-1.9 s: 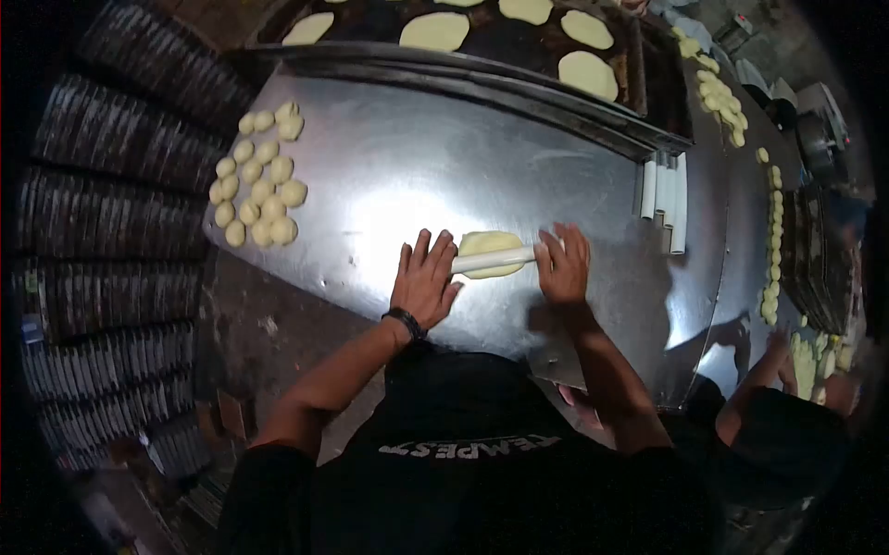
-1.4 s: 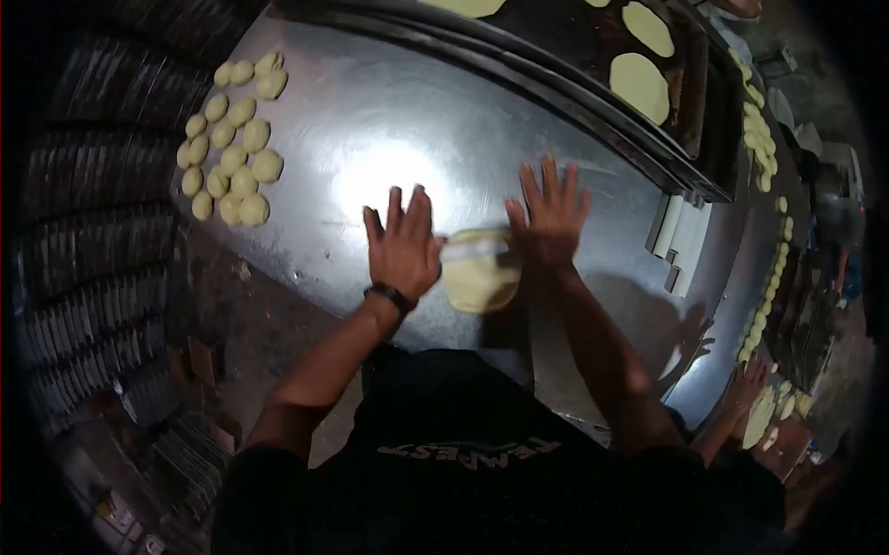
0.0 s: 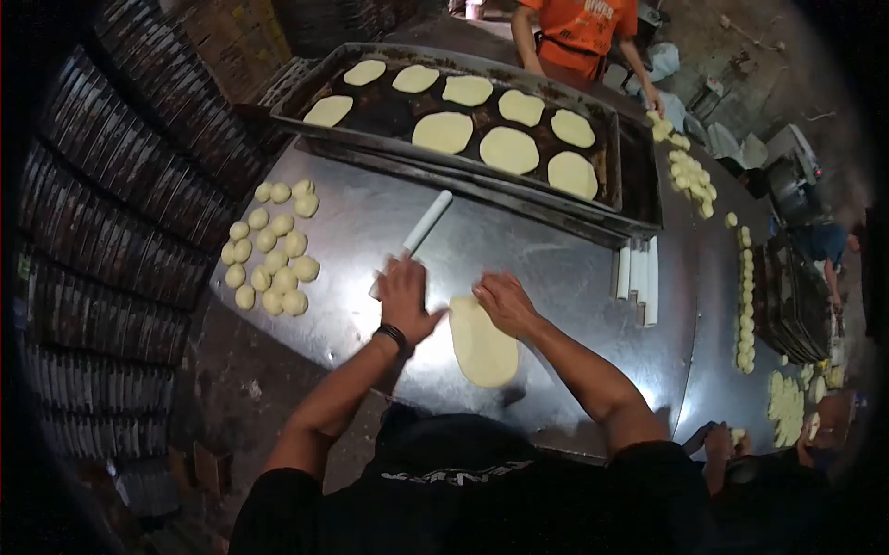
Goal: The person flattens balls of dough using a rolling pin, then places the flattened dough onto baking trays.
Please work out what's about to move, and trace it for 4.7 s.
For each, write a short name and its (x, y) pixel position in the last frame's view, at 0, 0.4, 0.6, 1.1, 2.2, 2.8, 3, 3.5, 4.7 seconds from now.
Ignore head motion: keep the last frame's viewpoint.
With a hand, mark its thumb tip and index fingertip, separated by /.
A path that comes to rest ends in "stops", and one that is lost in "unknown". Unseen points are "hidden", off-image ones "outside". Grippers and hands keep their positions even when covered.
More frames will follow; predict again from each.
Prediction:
metal baking tray with dough rounds: (458, 118) (458, 118) (458, 118) (458, 118) (458, 118) (453, 115) (454, 107) (486, 169) (629, 533)
piece of pale dough: (483, 340) (480, 327) (441, 169) (390, 69) (389, 128) (385, 120) (379, 95) (403, 292) hidden
left hand: (441, 310)/(422, 273) (458, 311)/(463, 291) (390, 122)/(400, 105) (377, 48)/(383, 47) (382, 94)/(382, 92) (451, 151)/(395, 163) (449, 119)/(385, 123) (526, 357)/(485, 354) outside/(654, 554)
right hand: (477, 293)/(481, 290) (476, 307)/(473, 254) (424, 161)/(427, 110) (388, 35)/(397, 34) (425, 91)/(434, 89) (620, 204)/(614, 199) (632, 186)/(624, 178) (720, 181)/(690, 149) (212, 493)/(203, 480)

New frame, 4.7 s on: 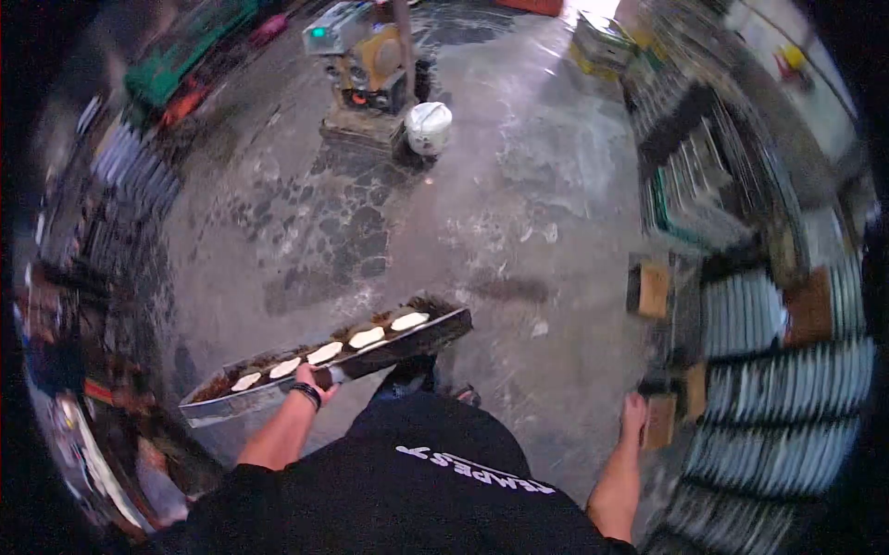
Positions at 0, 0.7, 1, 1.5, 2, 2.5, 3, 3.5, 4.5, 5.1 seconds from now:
metal baking tray with dough rounds: (331, 361) (470, 134) (496, 81) (489, 33) (481, 1) outside outside outside outside outside
left hand: (315, 363)/(320, 364) (434, 171)/(447, 172) (478, 104)/(489, 108) (480, 51)/(487, 55) (474, 11)/(484, 17) outside outside outside outside outside
right hand: (620, 403)/(625, 400) (623, 272)/(624, 281) (609, 109)/(612, 114) (581, 61)/(586, 66) (541, 5)/(543, 8) outside/(510, 1) outside outside outside outside

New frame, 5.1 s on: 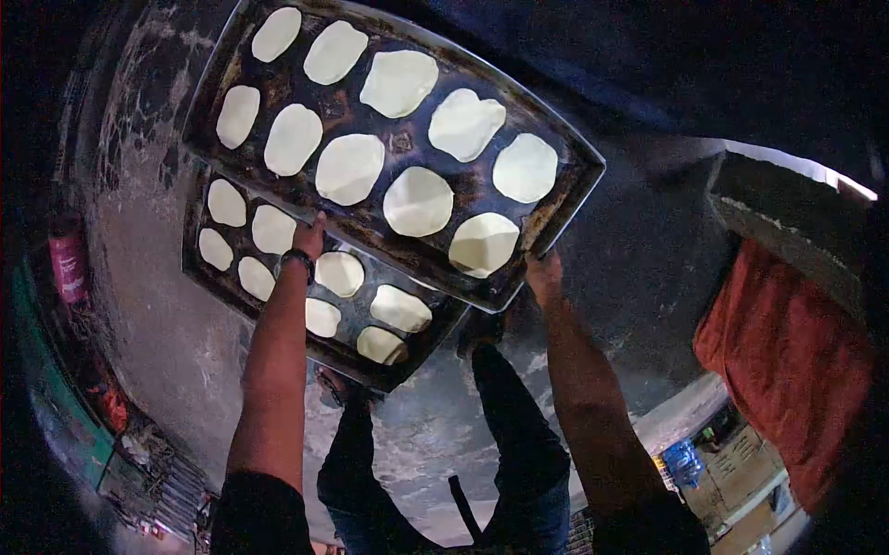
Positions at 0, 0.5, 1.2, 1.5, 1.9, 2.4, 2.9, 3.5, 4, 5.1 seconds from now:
piece of pale dough: (293, 139) (269, 153) (269, 153) hidden hidden hidden hidden hidden hidden hidden
left hand: (326, 210)/(308, 205) (417, 457)/(411, 453) (313, 474)/(296, 465) (524, 514)/(515, 512) (596, 493)/(595, 492) (560, 550)/(563, 548) (542, 535)/(543, 531) outside outside outside
right hand: (524, 251)/(534, 237) (526, 486)/(538, 484) (405, 541)/(405, 534) outside outside/(451, 553) (456, 552)/(452, 549) outside outside outside outside

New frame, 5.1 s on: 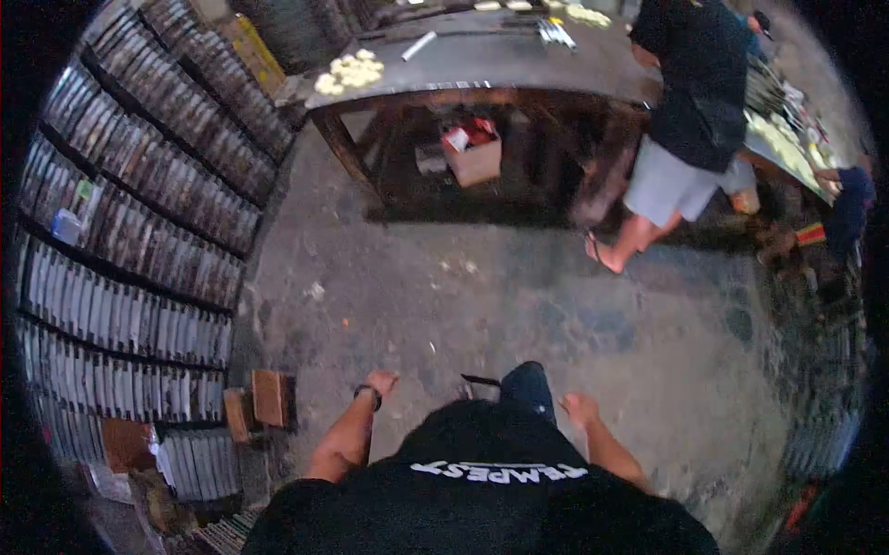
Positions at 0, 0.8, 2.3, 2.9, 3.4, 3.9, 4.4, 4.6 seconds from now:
white rolling pin: (418, 46) (418, 46) (418, 46) (488, 70) (467, 68) (491, 78) (431, 68) (429, 60)
piece of pale dough: hidden (374, 69) (483, 56) (482, 61) (477, 59) (478, 64) stops
left hand: (394, 381)/(392, 383) (381, 120)/(384, 125) (423, 50)/(413, 44) (476, 72)/(467, 65) (444, 53)/(437, 49) (475, 73)/(468, 67) (426, 65)/(421, 58) (446, 54)/(435, 46)
right hand: (561, 402)/(565, 406) (448, 77)/(449, 81) (452, 58)/(452, 50) (509, 63)/(504, 55) (468, 42)/(469, 35) (504, 60)/(501, 56) (469, 53)/(467, 49) (469, 49)/(471, 52)

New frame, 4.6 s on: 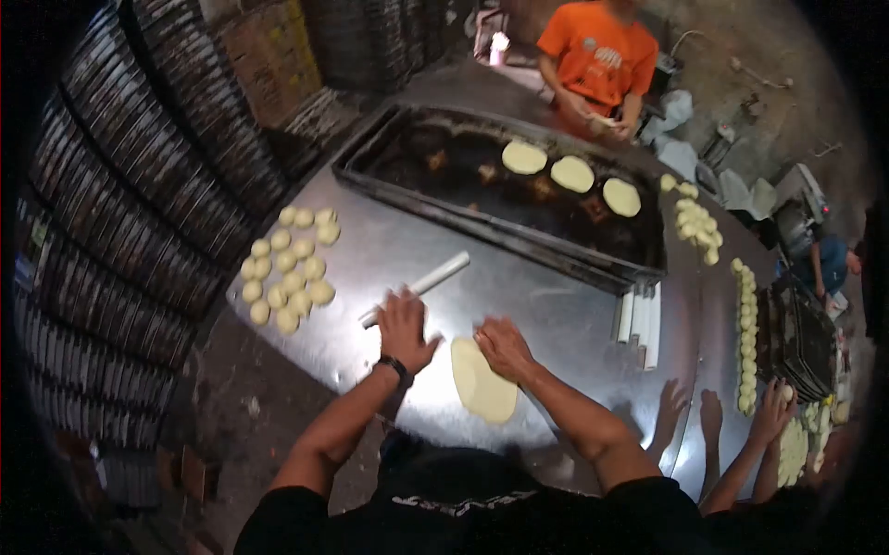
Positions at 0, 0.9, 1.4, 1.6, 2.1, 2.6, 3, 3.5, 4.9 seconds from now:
white rolling pin: (417, 289) (388, 244) (388, 244) (388, 244) (388, 244) (388, 244) (416, 265) (477, 393) (387, 291)
piece of pale dough: (483, 379) (522, 146) (515, 209) stops
piece of pale dough: (321, 291) (321, 291) (321, 291) (321, 291) (339, 310) (464, 360) (470, 367) stops
left hand: (435, 334)/(422, 306) (521, 139)/(519, 134) (519, 179)/(511, 178) (456, 149)/(451, 152) (313, 319)/(307, 313) (435, 336)/(434, 324) (379, 288)/(381, 264) (439, 421)/(430, 386) (376, 340)/(363, 319)
right hand: (479, 337)/(482, 334) (525, 150)/(548, 110) (523, 181)/(534, 174) (399, 221)/(398, 226) (337, 313)/(345, 303) (466, 315)/(474, 300) (528, 326)/(525, 313) (522, 400)/(520, 380) (458, 337)/(461, 323)

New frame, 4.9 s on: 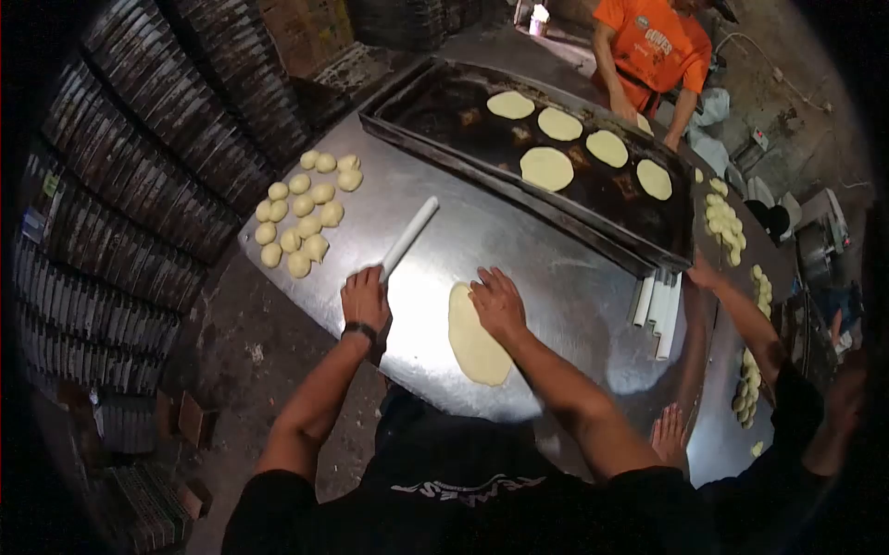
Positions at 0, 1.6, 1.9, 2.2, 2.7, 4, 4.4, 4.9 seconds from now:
white rolling pin: (406, 241) (375, 217) (375, 217) (375, 217) (382, 212) (478, 275) (497, 376) (449, 214)
piece of pale dough: (478, 334) (433, 124) stops
piece of pale dough: (350, 179) (348, 179) (344, 169) (428, 267) (498, 331) (491, 317) (488, 327) (487, 334)
left hand: (389, 291)/(378, 268) (411, 76)/(405, 79) (321, 136)/(323, 138) (421, 264)/(426, 252) (366, 239)/(349, 215) (446, 292)/(448, 279) (446, 392)/(462, 368) (450, 285)/(436, 241)
right hand: (474, 297)/(479, 283) (350, 166)/(360, 168) (337, 185)/(353, 173) (427, 269)/(439, 254) (456, 286)/(468, 267) (502, 231)/(510, 210) (535, 382)/(542, 366) (493, 280)/(495, 283)

